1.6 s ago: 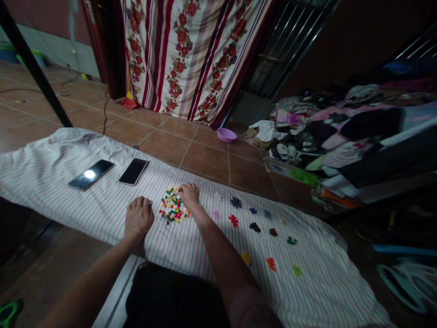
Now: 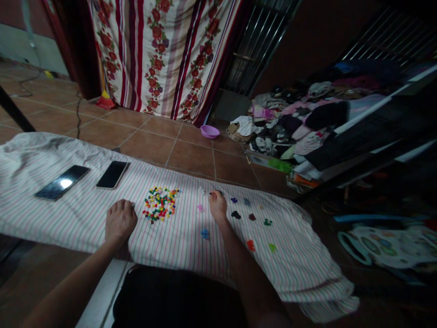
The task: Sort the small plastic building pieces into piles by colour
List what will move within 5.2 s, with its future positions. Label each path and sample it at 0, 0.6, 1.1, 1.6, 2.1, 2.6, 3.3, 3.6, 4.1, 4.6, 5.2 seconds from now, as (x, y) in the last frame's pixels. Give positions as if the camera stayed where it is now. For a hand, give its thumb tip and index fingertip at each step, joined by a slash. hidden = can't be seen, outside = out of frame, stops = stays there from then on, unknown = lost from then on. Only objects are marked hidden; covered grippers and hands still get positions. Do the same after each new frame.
small dark plastic piece: (212, 194) (224, 199) (224, 198) (224, 198) (225, 197) (223, 197) (234, 209) (233, 213) (232, 211) hidden hidden
right hand: (212, 196)/(210, 193) (224, 202)/(221, 199) (225, 202)/(221, 198) (226, 202)/(221, 198) (225, 201)/(222, 197) (224, 200)/(221, 198) (237, 209)/(233, 208) (236, 211)/(233, 213) (230, 209)/(228, 210) (224, 201)/(220, 199) (226, 202)/(220, 201)

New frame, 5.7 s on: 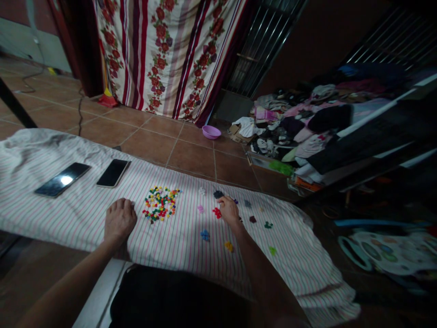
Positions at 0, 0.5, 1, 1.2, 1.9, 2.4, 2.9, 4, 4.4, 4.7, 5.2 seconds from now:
small brown plastic piece: hidden hidden hidden hidden hidden (175, 191) (175, 195) (206, 207) (245, 222) (256, 228) (254, 224)
right hand: (225, 204)/(218, 202) (222, 203)/(215, 200) (192, 196)/(188, 195) (181, 194)/(176, 193) (177, 190)/(174, 190) (178, 191)/(174, 191) (175, 193)/(173, 196) (205, 207)/(206, 206) (244, 222)/(243, 220) (257, 230)/(254, 227) (257, 228)/(254, 225)

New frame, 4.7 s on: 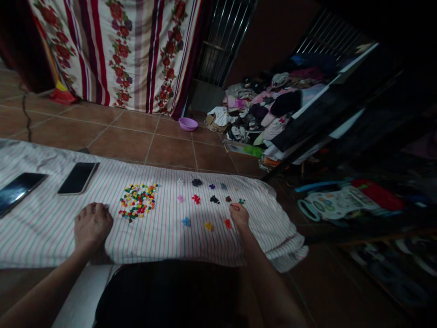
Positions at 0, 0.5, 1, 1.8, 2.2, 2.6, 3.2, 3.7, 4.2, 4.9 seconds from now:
right hand: (232, 207)/(230, 205) (233, 206)/(230, 204) (233, 208)/(229, 206) (232, 207)/(227, 204) (219, 202)/(214, 200) (181, 202)/(176, 201) (159, 201)/(152, 199) (157, 201)/(150, 200) stops

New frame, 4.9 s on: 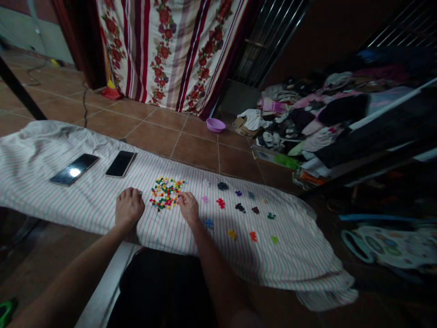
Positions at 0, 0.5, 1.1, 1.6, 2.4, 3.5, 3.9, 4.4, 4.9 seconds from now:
small dark blue plastic piece: (179, 196) (180, 194) (184, 195) (195, 192) (244, 195) (238, 193) (238, 192) (239, 192) hidden
right hand: (181, 198)/(177, 196) (182, 197)/(178, 194) (185, 195)/(182, 195) (198, 193)/(193, 191) (246, 197)/(243, 193) (238, 195)/(235, 192) (237, 195)/(235, 191) (239, 195)/(236, 192) (238, 190)/(234, 188)

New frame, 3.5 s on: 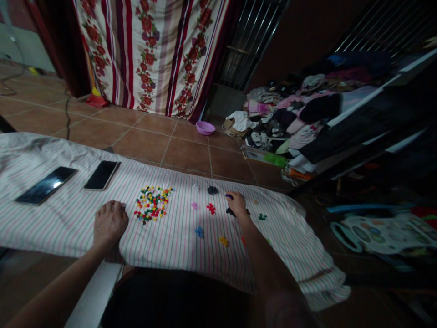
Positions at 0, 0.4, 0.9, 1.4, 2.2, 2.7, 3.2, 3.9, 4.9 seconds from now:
small black plastic piece: hidden hidden hidden hidden hidden hidden (148, 186) (152, 186) (184, 197)
right hand: (228, 197)/(225, 195) (227, 198)/(225, 194) (229, 197)/(226, 195) (227, 193)/(223, 192) (172, 198)/(165, 197) (152, 188)/(149, 190) (149, 186)/(151, 187) (153, 187)/(151, 188) (184, 199)/(181, 198)

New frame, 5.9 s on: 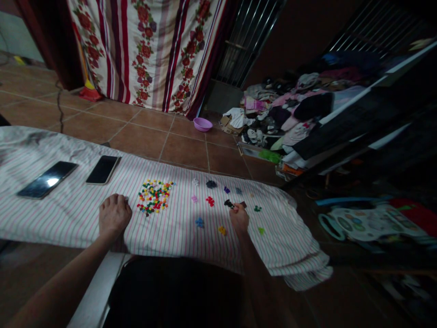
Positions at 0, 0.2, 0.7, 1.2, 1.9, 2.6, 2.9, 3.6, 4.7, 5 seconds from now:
small red plastic piece: hidden hidden hidden hidden hidden hidden hidden (169, 196) (208, 198) (210, 201)
right hand: (234, 211)/(232, 205) (233, 210)/(230, 204) (230, 210)/(230, 204) (226, 206)/(227, 198) (226, 207)/(229, 199) (194, 201)/(189, 200) (176, 200)/(170, 198) (170, 197)/(167, 195) (210, 199)/(208, 196) (212, 201)/(210, 199)

